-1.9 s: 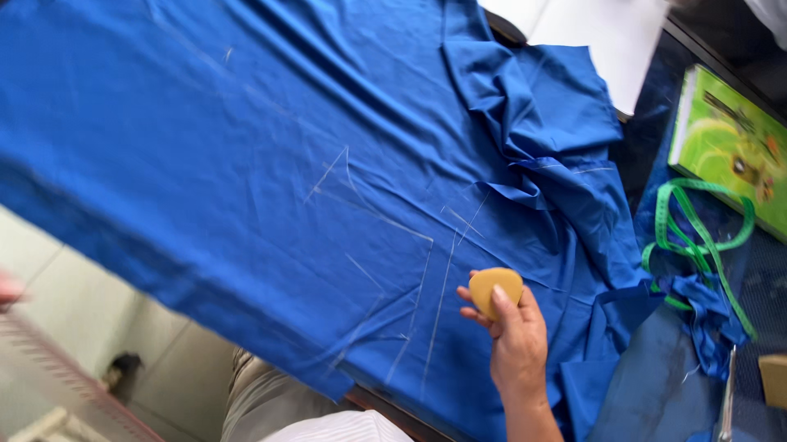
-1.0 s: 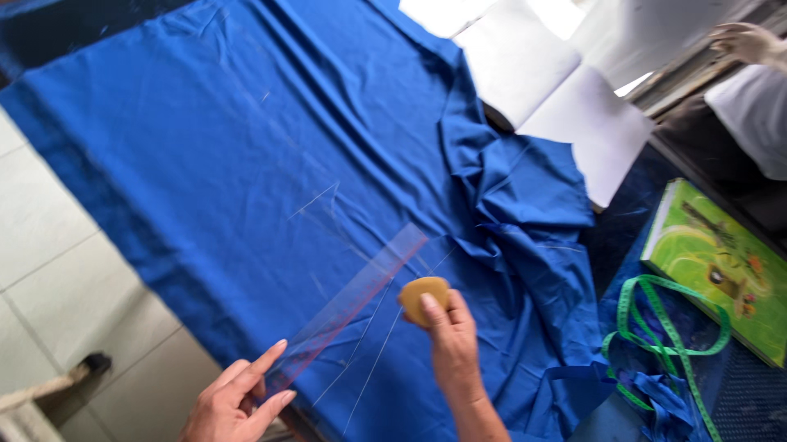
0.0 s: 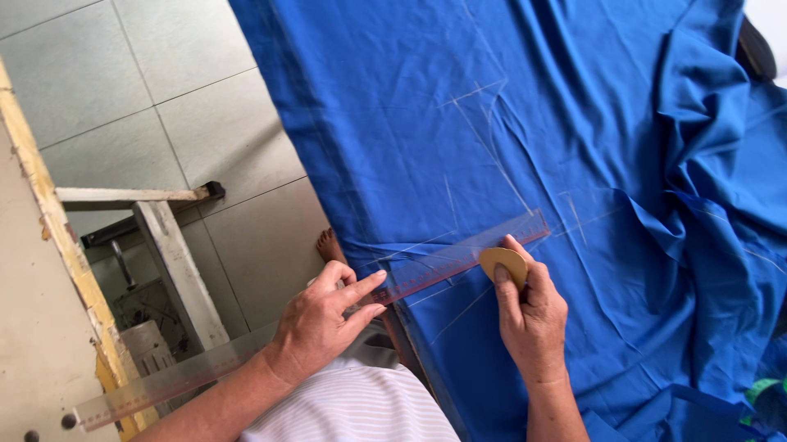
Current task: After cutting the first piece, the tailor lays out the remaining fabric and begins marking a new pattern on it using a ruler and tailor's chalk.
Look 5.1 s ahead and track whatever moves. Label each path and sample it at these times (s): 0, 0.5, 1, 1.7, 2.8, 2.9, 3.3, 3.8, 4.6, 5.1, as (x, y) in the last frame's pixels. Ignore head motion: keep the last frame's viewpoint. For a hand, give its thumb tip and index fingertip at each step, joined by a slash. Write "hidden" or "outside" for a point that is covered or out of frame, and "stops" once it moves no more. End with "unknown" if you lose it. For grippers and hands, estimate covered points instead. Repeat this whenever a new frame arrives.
long clear ruler with red markings: (369, 289) (366, 291) (371, 294) hidden (254, 32) (185, 9) (356, 43) outside (448, 76) outside
yellow tailor's chalk: (504, 266) (502, 266) (566, 232) (650, 294) (447, 225) (485, 226) (522, 193) (537, 84) (532, 72) (492, 244)
cut blue fabric piece: (350, 61) (350, 61) (350, 61) (350, 61) (350, 61) (350, 61) (350, 61) (350, 61) (350, 61) (369, 33)
right hand: (504, 276)/(506, 254) (502, 275)/(500, 260) (565, 240)/(567, 243) (636, 305)/(644, 303) (450, 235)/(446, 217) (478, 238)/(477, 218) (521, 194)/(514, 201) (529, 81)/(524, 97) (518, 73)/(515, 88) (484, 244)/(491, 251)

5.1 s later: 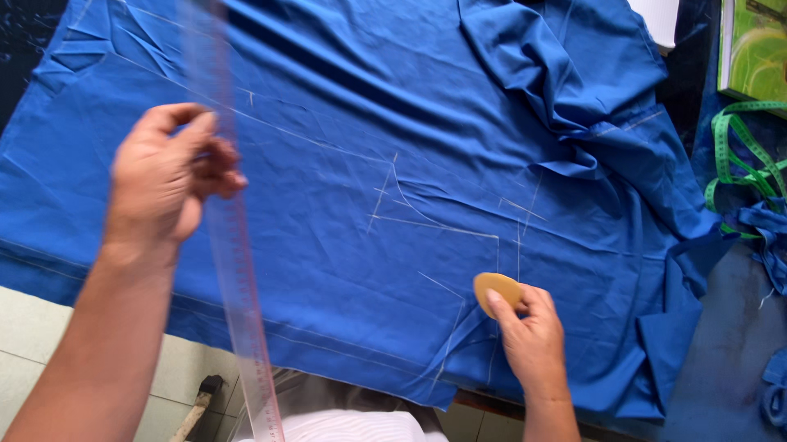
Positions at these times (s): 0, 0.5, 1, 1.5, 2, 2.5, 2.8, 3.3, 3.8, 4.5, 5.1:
long clear ruler with red markings: (226, 221) (203, 263) (336, 249) (336, 270) (303, 376) (307, 373) (305, 373) (310, 364) (310, 360) (250, 319) (420, 217)
yellow tailor's chalk: (498, 293) (284, 203) (408, 165) (380, 232) (414, 265) (373, 284) (375, 283) (392, 263) (395, 190) (626, 266) (574, 236)
cut blue fabric piece: (264, 239) (250, 272) (206, 217) stops
left hand: (216, 124)/(212, 122) (199, 186)/(194, 154) (350, 227)/(353, 183) (348, 235)/(352, 194) (298, 412)/(283, 381) (312, 399)/(299, 372) (311, 398)/(298, 371) (315, 390)/(302, 362) (312, 392)/(300, 362) (142, 305)/(123, 280) (408, 240)/(398, 212)
right hand: (495, 302)/(502, 297) (293, 214)/(289, 196) (404, 168)/(409, 178) (382, 234)/(384, 246) (416, 277)/(414, 268) (381, 296)/(384, 289) (380, 294)/(384, 288) (394, 269)/(396, 259) (399, 199)/(401, 198) (621, 276)/(618, 259) (579, 241)/(574, 240)

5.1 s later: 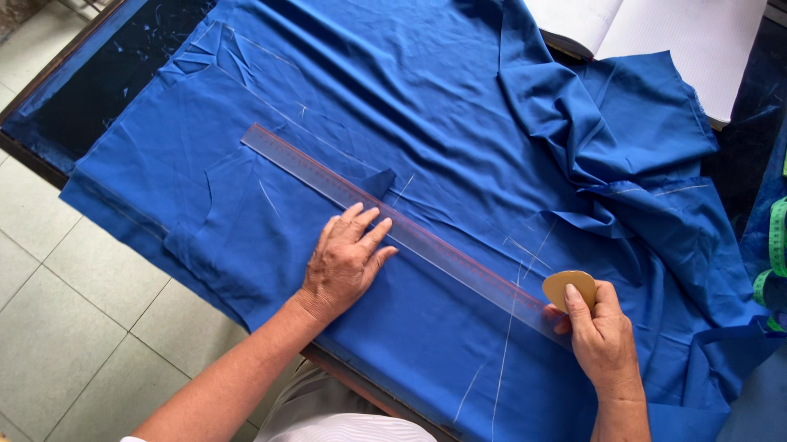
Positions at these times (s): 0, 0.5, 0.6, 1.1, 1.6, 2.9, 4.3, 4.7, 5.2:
long clear ruler with red markings: (412, 236) (416, 238) (420, 236) (412, 233) (415, 234) (290, 267) (302, 233) (286, 293) (292, 330)
yellow tailor's chalk: (569, 291) (579, 311) (571, 322) (428, 215) (468, 240) (497, 304) (403, 212) (486, 197) (435, 264)
left hand: (394, 254)/(389, 225) (406, 264)/(398, 230) (406, 262)/(400, 229) (418, 266)/(400, 229) (419, 265)/(409, 237) (243, 251)/(278, 247) (296, 265)/(304, 267) (288, 328)/(286, 318) (293, 356)/(279, 324)
right hand: (572, 296)/(569, 296) (576, 320)/(590, 316) (568, 330)/(582, 320) (428, 223)/(429, 218) (467, 248)/(462, 242) (501, 321)/(501, 306) (401, 214)/(398, 214) (482, 202)/(475, 201) (437, 273)/(436, 269)

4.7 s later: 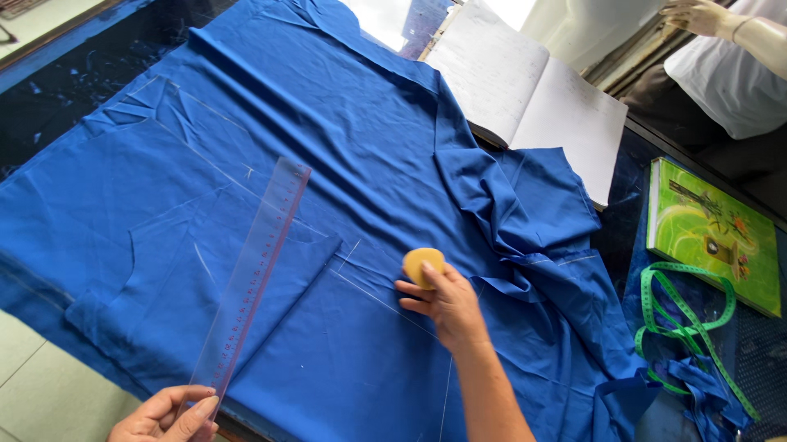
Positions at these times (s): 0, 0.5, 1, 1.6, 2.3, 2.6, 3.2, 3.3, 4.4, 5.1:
long clear ruler with red markings: (215, 366) (223, 412) (217, 432) (214, 432) (222, 420) (222, 420) (225, 429) stops
yellow tailor's chalk: (424, 266) (378, 333) (317, 343) stops
left hand: (215, 407)/(214, 395) (223, 441)/(209, 405) outside/(214, 425) outside/(206, 431) outside/(204, 416) outside/(205, 416) outside/(210, 424) stops
right hand: (421, 272)/(414, 269) (381, 342)/(379, 337) (320, 354)/(322, 341) (316, 356)/(320, 346) (316, 350)/(318, 311) (317, 350)/(318, 331) (321, 348)/(321, 310) (322, 348)/(322, 310) (321, 350)/(326, 351) (320, 352)/(325, 350)

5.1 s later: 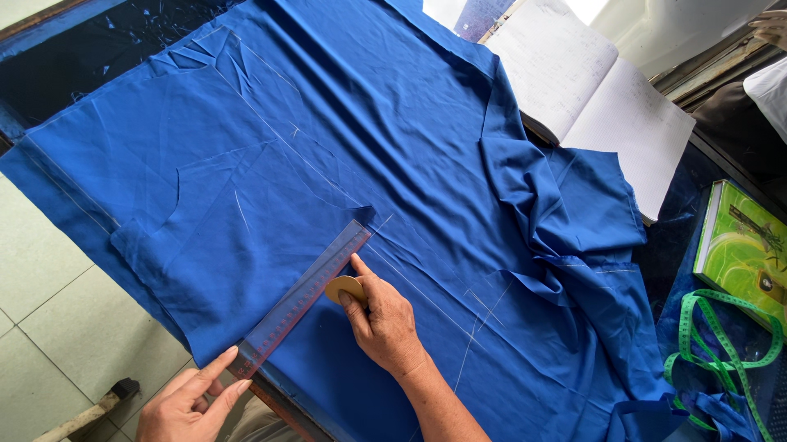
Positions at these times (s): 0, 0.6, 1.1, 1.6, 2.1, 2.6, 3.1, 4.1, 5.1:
yellow tailor's chalk: (344, 291) (346, 290) (346, 290) (346, 290) (346, 289) (346, 290) (346, 289) (348, 288) (378, 282)
left hand: (245, 389)/(230, 352) (246, 392)/(232, 351) (245, 390)/(232, 351) (247, 390)/(233, 351) (248, 390)/(233, 351) (247, 390)/(233, 351) (247, 390)/(234, 352) (248, 389)/(235, 352) (255, 373)/(240, 336)
right hand: (347, 302)/(351, 302) (348, 301)/(352, 301) (348, 301)/(352, 300) (348, 300)/(350, 291) (348, 300)/(350, 291) (349, 300)/(350, 292) (348, 300)/(350, 283) (349, 300)/(353, 295) (377, 291)/(375, 287)

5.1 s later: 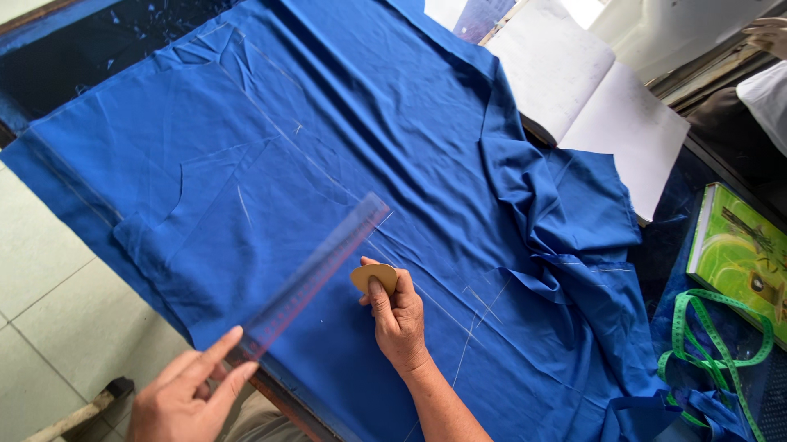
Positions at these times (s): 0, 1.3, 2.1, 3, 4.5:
long clear ruler with red markings: (240, 352) (258, 283) (249, 299) (225, 358) (235, 353)
yellow tailor's chalk: (374, 279) (368, 278) (368, 278) (349, 284) (349, 284)
left hand: (252, 367)/(237, 330) (276, 295)/(267, 261) (262, 316)/(254, 276) (230, 387)/(220, 347) (231, 384)/(223, 345)
right hand: (373, 287)/(371, 283) (369, 287)/(363, 276) (368, 287)/(361, 276) (352, 294)/(350, 280) (352, 295)/(350, 273)

